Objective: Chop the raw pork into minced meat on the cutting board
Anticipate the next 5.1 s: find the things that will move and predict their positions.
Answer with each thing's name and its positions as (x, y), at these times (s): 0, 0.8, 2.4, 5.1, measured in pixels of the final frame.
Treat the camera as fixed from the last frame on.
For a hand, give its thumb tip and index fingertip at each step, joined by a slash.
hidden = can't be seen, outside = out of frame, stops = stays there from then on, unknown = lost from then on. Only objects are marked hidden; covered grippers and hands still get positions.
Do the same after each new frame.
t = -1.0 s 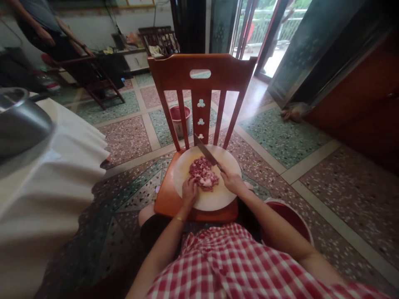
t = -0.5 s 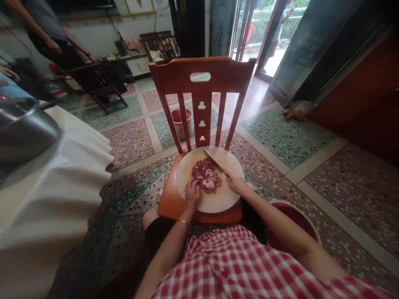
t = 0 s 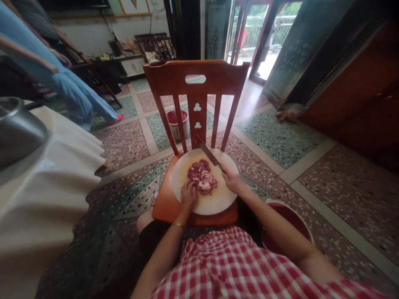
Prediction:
steel cleaver: (209, 154) (209, 165) (199, 160) (210, 149)
right hand: (222, 177)/(221, 165) (223, 179)/(220, 169) (214, 184)/(211, 171) (219, 182)/(220, 168)

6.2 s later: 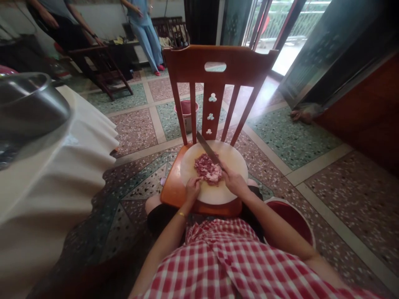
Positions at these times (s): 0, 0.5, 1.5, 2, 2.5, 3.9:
steel cleaver: (209, 150) (219, 160) (221, 147) (208, 144) (209, 166) (212, 165)
right hand: (222, 175)/(219, 164) (234, 184)/(232, 172) (235, 178)/(233, 164) (221, 177)/(218, 164) (221, 182)/(218, 171) (224, 181)/(221, 168)

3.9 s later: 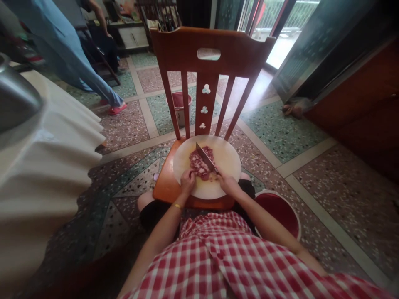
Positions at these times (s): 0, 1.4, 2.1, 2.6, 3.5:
steel cleaver: (206, 159) hidden (200, 164) (200, 150) (203, 166)

